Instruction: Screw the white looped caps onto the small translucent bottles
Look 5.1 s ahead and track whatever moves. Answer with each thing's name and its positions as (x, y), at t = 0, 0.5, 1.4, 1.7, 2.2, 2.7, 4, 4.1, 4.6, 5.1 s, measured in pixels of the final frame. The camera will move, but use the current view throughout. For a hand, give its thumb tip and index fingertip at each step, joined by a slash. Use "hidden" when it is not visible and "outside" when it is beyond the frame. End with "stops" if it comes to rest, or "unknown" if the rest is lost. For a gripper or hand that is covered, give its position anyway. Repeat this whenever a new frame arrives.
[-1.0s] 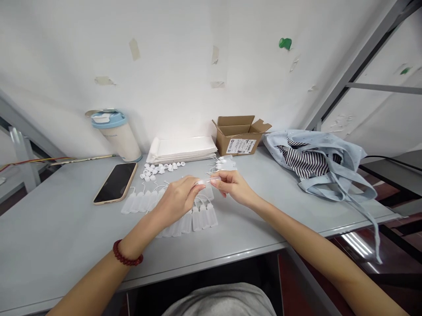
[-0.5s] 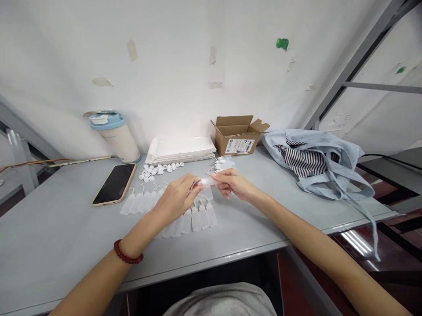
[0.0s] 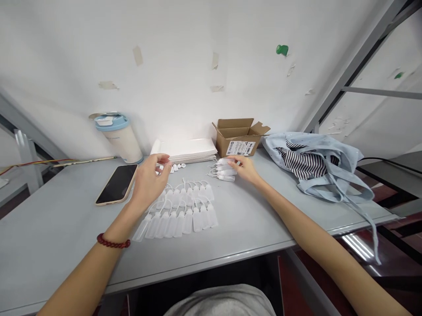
small translucent bottle: (213, 217) (213, 217) (213, 218) (213, 217) (218, 210) (212, 185) stops
white bottle cap: hidden hidden (171, 172) (172, 174) (177, 171) (192, 182) (201, 186) (201, 186) (203, 184) (206, 186)
left hand: (170, 162)/(169, 159) (150, 163)/(152, 163) (173, 173)/(175, 173) (173, 175)/(173, 176) (179, 172)/(177, 172) (196, 183)/(194, 183) (204, 187)/(204, 188) (204, 187)/(204, 187) (206, 182)/(202, 195) (205, 191)/(206, 192)
right hand: (230, 162)/(226, 160) (229, 161)/(226, 160) (215, 213)/(229, 211) (213, 215)/(226, 217) (216, 209)/(227, 212) (213, 192)/(218, 194) (212, 185)/(207, 184) (211, 183)/(209, 184) (211, 185)/(210, 180) (211, 178)/(215, 186)

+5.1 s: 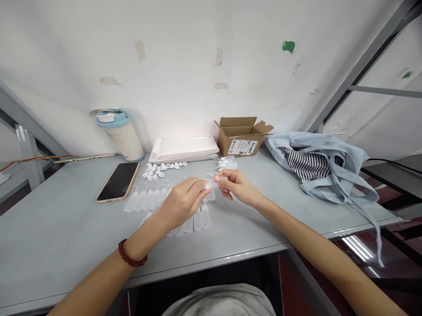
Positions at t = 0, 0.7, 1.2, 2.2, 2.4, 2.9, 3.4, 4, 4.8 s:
small translucent bottle: (215, 183) (212, 182) (214, 183) (214, 181) (215, 180) (215, 180) (214, 182) (230, 158) (231, 160)
white bottle cap: (208, 185) (202, 184) (207, 184) (204, 183) (204, 182) (207, 181) (206, 184) (223, 158) (223, 161)
left hand: (207, 189)/(208, 191) (208, 179)/(204, 195) (206, 188)/(206, 192) (207, 179)/(205, 196) (204, 176)/(208, 193) (209, 185)/(204, 200) (207, 188)/(196, 202) (180, 166)/(180, 167) (162, 173)/(164, 171)
right hand: (214, 177)/(218, 185) (214, 187)/(208, 180) (213, 178)/(227, 189) (215, 184)/(208, 179) (216, 183)/(208, 178) (218, 179)/(211, 181) (214, 181)/(209, 184) (235, 155)/(229, 154) (223, 171)/(222, 175)

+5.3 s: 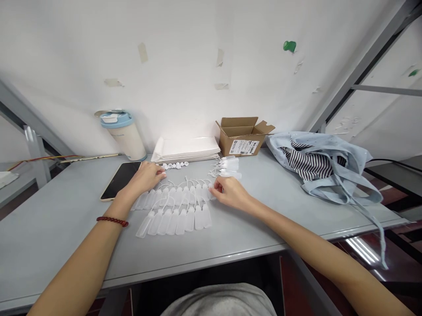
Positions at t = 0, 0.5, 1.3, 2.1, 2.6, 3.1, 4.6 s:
small translucent bottle: (212, 192) (213, 191) (212, 178) (210, 183) (210, 182) (213, 181) (214, 186)
white bottle cap: (164, 174) (175, 169) (196, 177) (200, 181) (202, 181) (206, 181) (206, 188)
left hand: (166, 174)/(164, 178) (176, 168)/(172, 171) (202, 179)/(198, 180) (203, 181)/(200, 186) (204, 178)/(201, 188) (208, 185)/(208, 185) (210, 185)/(207, 201)
right hand: (212, 189)/(216, 192) (214, 192)/(222, 196) (211, 183)/(216, 185) (210, 189)/(208, 185) (211, 182)/(207, 184) (216, 174)/(220, 187) (215, 190)/(209, 185)

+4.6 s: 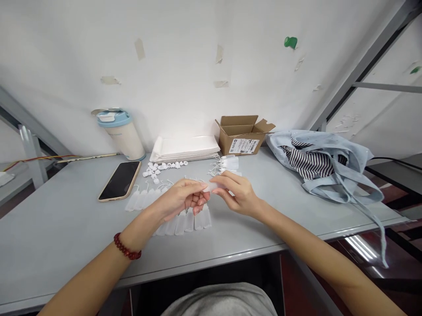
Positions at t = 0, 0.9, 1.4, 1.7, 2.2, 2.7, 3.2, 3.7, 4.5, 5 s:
small translucent bottle: (214, 186) (228, 163) (231, 161) (231, 159) (231, 159) (231, 159) (231, 159) (231, 159) hidden hidden
small translucent bottle: (206, 192) (206, 192) (206, 192) (206, 192) (206, 192) (207, 192) (212, 192) (210, 184) stops
white bottle cap: (206, 188) (219, 163) (224, 161) hidden hidden hidden hidden hidden hidden hidden
white bottle cap: hidden hidden hidden (156, 181) (158, 180) (160, 178) (183, 174) (200, 178) (204, 179) (205, 181)
left hand: (210, 185)/(207, 202) (191, 174)/(191, 178) (154, 165)/(155, 167) (150, 175)/(156, 176) (157, 181)/(157, 184) (160, 179)/(158, 182) (186, 175)/(183, 178) (203, 178)/(201, 182) (207, 181)/(207, 182) (206, 184)/(207, 188)
right hand: (215, 190)/(209, 185) (223, 165)/(222, 168) (229, 164)/(229, 165) (222, 170)/(221, 174) (209, 187)/(208, 187) (206, 189)/(210, 189) (211, 191)/(219, 195) (208, 189)/(212, 188) (211, 177)/(209, 183) (213, 177)/(212, 185)

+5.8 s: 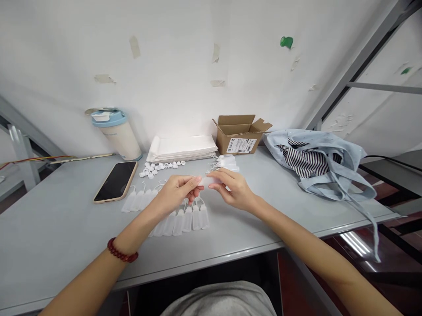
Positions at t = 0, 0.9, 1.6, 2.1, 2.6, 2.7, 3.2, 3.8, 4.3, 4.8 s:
small translucent bottle: (210, 181) (210, 181) (212, 183) (222, 183) (229, 186) (230, 186) (232, 187) (232, 187) hidden hidden
small translucent bottle: (204, 218) (204, 218) (204, 218) (204, 218) (204, 218) (204, 218) (204, 217) (205, 216) (207, 195) (209, 184)
white bottle cap: (200, 182) (200, 180) (202, 184) (213, 185) (222, 184) (222, 185) (224, 184) (224, 184) hidden hidden
white bottle cap: hidden hidden hidden hidden (152, 174) (153, 174) (162, 171) (167, 173) (174, 166) (197, 178)
left hand: (204, 177)/(199, 195) (202, 175)/(200, 195) (203, 186)/(200, 194) (161, 165)/(161, 169) (151, 176)/(150, 177) (152, 176)/(151, 178) (164, 172)/(160, 175) (169, 172)/(165, 175) (177, 167)/(173, 171) (203, 178)/(199, 181)
right hand: (211, 184)/(206, 180) (211, 185)/(206, 179) (210, 181)/(211, 183) (217, 186)/(220, 184) (227, 185)/(233, 188) (227, 185)/(233, 188) (206, 212)/(217, 217) (205, 215)/(217, 218) (207, 198)/(214, 202) (209, 189)/(212, 187)

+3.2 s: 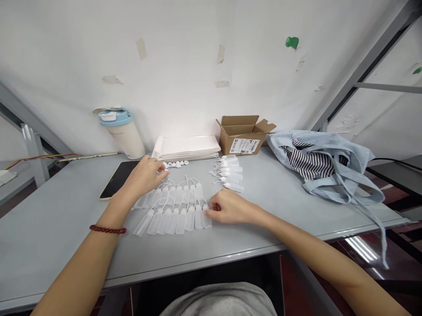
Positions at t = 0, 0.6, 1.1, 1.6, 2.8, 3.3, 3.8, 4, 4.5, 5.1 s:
small translucent bottle: (207, 217) (208, 216) (210, 195) (212, 183) (211, 179) (214, 179) (216, 179) stops
white bottle cap: (166, 170) (171, 172) (178, 165) (201, 178) (203, 179) (207, 180) (206, 179) (206, 180) (208, 182) (208, 183)
left hand: (168, 171)/(164, 175) (173, 171)/(169, 174) (181, 166)/(176, 170) (206, 178)/(202, 181) (208, 177)/(199, 189) (208, 180)/(206, 184) (208, 175)/(206, 193) (208, 176)/(205, 193) (209, 179)/(205, 197) (209, 179)/(203, 200)
right hand: (209, 212)/(220, 217) (208, 215)/(220, 218) (210, 198)/(217, 202) (212, 189)/(215, 187) (216, 183)/(211, 178) (214, 181)/(211, 184) (215, 182)/(211, 177) (217, 183)/(212, 177) (217, 186)/(212, 180) (215, 186)/(212, 181)

